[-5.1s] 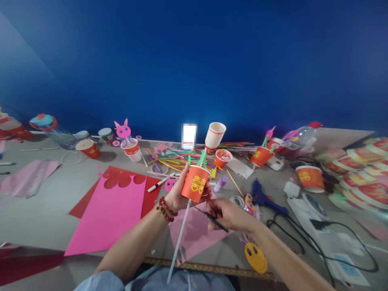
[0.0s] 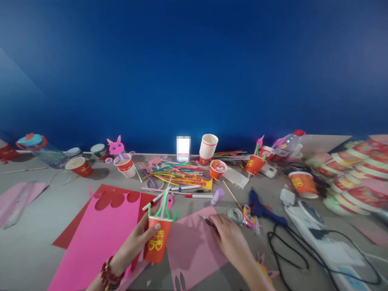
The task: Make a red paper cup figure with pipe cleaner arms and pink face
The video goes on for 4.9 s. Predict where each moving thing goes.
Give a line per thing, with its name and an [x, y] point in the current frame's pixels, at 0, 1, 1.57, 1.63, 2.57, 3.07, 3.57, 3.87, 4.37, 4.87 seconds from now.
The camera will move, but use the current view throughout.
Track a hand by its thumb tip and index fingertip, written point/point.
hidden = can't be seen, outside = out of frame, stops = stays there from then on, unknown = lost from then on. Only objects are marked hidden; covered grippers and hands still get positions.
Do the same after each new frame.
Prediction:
red paper cup with green arms: [158, 238] [152, 229] [150, 224] [151, 225] [144, 221] [159, 219] [155, 219] stops
black-handled scissors: [210, 224] [221, 234] stops
pink paper face with ears: [170, 200] [170, 200] [162, 213] [162, 213] [176, 217] [186, 219] [184, 229] [189, 229] [190, 223] [189, 220]
left hand: [160, 222]/[162, 206] [150, 218]/[140, 200] [147, 213]/[138, 197] [147, 213]/[138, 197] [134, 210]/[135, 199] [156, 210]/[149, 194] [177, 236]/[187, 231] [185, 227]/[181, 232] [188, 227]/[185, 235] [185, 224]/[183, 225]
right hand: [215, 228]/[208, 223] [168, 204]/[163, 203] [167, 207]/[163, 209] [167, 207]/[163, 210] unknown

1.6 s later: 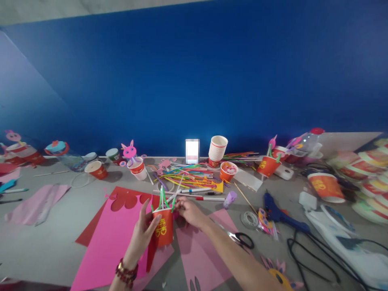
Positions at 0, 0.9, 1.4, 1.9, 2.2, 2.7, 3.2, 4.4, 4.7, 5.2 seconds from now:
red paper cup with green arms: [163, 226] [157, 222] [171, 221] stops
pink paper face with ears: [176, 213] [191, 217] [201, 220] [200, 230] [204, 230] [204, 224] [203, 222] [206, 228] [203, 238] [205, 240]
left hand: [159, 214]/[150, 198] [147, 211]/[147, 201] [168, 212]/[160, 196] [190, 237]/[200, 232] [198, 229]/[193, 234] [201, 229]/[198, 237] [198, 226]/[196, 227] [199, 239]/[198, 232] [198, 266]/[208, 259] [201, 270]/[212, 263]

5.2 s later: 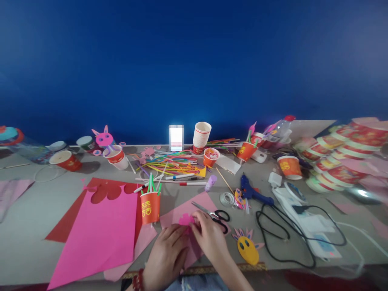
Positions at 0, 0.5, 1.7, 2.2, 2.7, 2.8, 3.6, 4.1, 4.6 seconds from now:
thin white tape roll: [143, 173] [143, 173] hidden [143, 174] [116, 172] [109, 171] [177, 206] stops
left hand: [183, 247]/[192, 239] [173, 243]/[183, 238] [137, 185]/[142, 181] [143, 178]/[142, 179] unknown
right hand: [196, 223]/[191, 220] [194, 223]/[190, 221] [194, 221]/[191, 225] [195, 223]/[191, 226] [195, 223]/[191, 225] [195, 223]/[191, 225] [189, 220]/[187, 213] [193, 217]/[189, 214] [193, 217]/[194, 215]

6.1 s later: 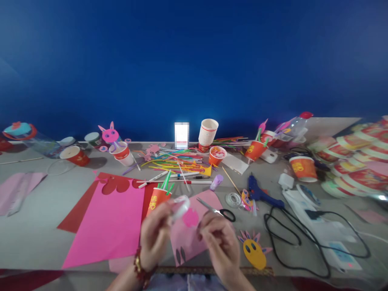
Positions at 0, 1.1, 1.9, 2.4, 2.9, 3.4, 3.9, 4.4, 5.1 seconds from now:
thin white tape roll: [179, 208] [144, 171] stops
small white tape strip: [199, 228] [190, 217] [191, 216] [191, 216] [192, 216] [190, 216] [194, 214] [193, 217] hidden
left hand: [160, 219]/[164, 206] [184, 236]/[192, 234] [185, 236]/[192, 229] [185, 238]/[192, 226] [183, 245]/[191, 227] [185, 245]/[193, 224] [185, 227]/[187, 218] [188, 215]/[190, 224] [186, 219]/[190, 224]
right hand: [210, 229]/[210, 234] [199, 216]/[198, 221] [197, 216]/[195, 220] [206, 238]/[192, 218] [201, 227]/[197, 213] [192, 221]/[193, 220] [199, 213]/[202, 223] [198, 215]/[204, 229] [199, 219]/[193, 214]

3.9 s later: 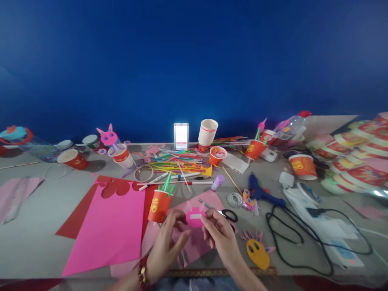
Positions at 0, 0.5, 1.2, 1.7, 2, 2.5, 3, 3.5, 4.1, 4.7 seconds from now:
left hand: [187, 230]/[189, 220] [190, 217]/[193, 226] [189, 221]/[192, 226] [186, 227]/[192, 230] stops
right hand: [202, 215]/[204, 224] [201, 217]/[207, 230] [202, 220]/[196, 216] [200, 222]/[192, 224] [201, 223]/[193, 226] [201, 224]/[195, 229] stops

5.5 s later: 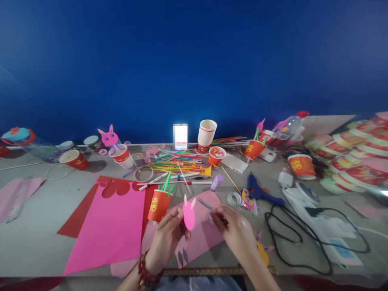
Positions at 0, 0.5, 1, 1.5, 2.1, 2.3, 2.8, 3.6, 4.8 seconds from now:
red paper cup with green arms: [159, 205] [159, 205] [159, 205] [164, 206] [178, 216] [180, 217] [185, 230] stops
pink paper face with ears: [189, 216] [185, 222] [187, 218] [194, 213] [194, 221] [197, 218] [205, 194] [200, 190] [205, 208]
left hand: [183, 212]/[185, 222] [190, 222]/[194, 237] [173, 216]/[177, 224] [164, 201]/[156, 187] [183, 224]/[174, 199] [189, 229]/[172, 199] [190, 238]/[182, 202] [192, 240]/[185, 205] [192, 245]/[181, 208]
right hand: [215, 212]/[216, 218] [194, 218]/[197, 226] [197, 215]/[200, 223] [202, 214]/[205, 221] [206, 220]/[207, 224] [209, 216]/[210, 221] [215, 195]/[215, 200] [210, 189]/[211, 197] [215, 209]/[216, 213]

